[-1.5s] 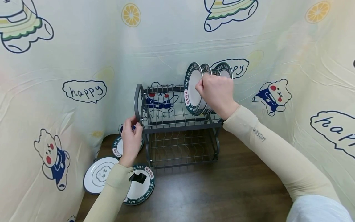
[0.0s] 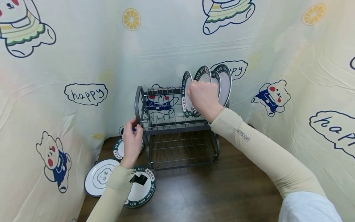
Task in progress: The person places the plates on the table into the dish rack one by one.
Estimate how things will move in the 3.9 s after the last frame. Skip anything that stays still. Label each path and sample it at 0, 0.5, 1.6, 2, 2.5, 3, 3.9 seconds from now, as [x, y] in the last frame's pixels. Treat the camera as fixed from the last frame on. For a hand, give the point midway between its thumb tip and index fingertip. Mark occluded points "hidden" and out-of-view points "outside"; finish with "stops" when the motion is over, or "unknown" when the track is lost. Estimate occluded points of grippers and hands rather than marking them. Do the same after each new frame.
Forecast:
right hand: [190, 90] [192, 93] [196, 91] [198, 95] [215, 102] [227, 108] [223, 117]

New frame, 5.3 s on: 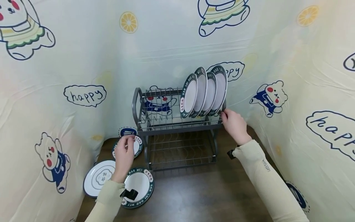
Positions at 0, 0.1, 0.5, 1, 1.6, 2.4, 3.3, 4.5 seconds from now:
left hand: [127, 137] [127, 142] [127, 160] [116, 178] [111, 190] [113, 195] [113, 194] [112, 192]

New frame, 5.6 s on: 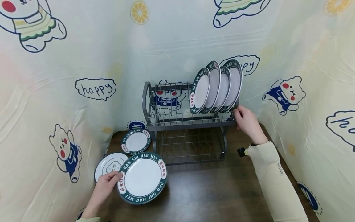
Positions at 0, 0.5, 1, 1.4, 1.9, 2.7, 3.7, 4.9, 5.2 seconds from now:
white plate with green lettered rim: [142, 178] [144, 177] [142, 170] [145, 163] [151, 158] [163, 152] [181, 147] [189, 142] [194, 136]
left hand: [117, 174] [117, 170] [115, 162] [117, 157] [123, 152] [134, 146] [151, 141] [142, 127] [136, 120]
right hand: [230, 113] [230, 113] [231, 113] [231, 113] [230, 113] [236, 114] [203, 144] [210, 140] [215, 133]

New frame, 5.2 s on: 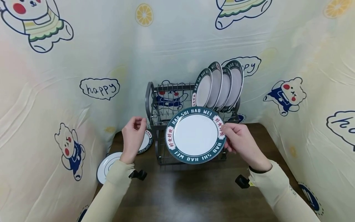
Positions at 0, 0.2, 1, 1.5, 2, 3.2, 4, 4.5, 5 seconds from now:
white plate with green lettered rim: [196, 135] [198, 127] [204, 88] [196, 84] [191, 91] stops
left hand: [140, 119] [140, 115] [144, 113] stops
right hand: [217, 131] [220, 124] [220, 83] [205, 76] [195, 81] [194, 78] [197, 81] [207, 96] [219, 102]

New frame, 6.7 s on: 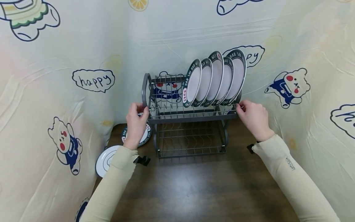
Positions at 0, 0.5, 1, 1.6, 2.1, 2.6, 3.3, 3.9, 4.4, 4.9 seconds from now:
left hand: [141, 107] [140, 107] [133, 115] [116, 139] [105, 159] [99, 172] [96, 178] [99, 178] [101, 178] [98, 176]

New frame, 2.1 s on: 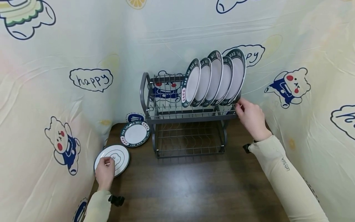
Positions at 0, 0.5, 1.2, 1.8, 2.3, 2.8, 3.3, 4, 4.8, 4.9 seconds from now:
white plate with cloud drawing: [112, 161] [112, 161] [112, 161] [112, 161] [112, 161] [111, 161] [118, 161] [122, 153] [124, 150] [124, 150]
left hand: [104, 159] [98, 172] [94, 178] [98, 178] [99, 178] [96, 176] [98, 173] [101, 164] [101, 157] [100, 157]

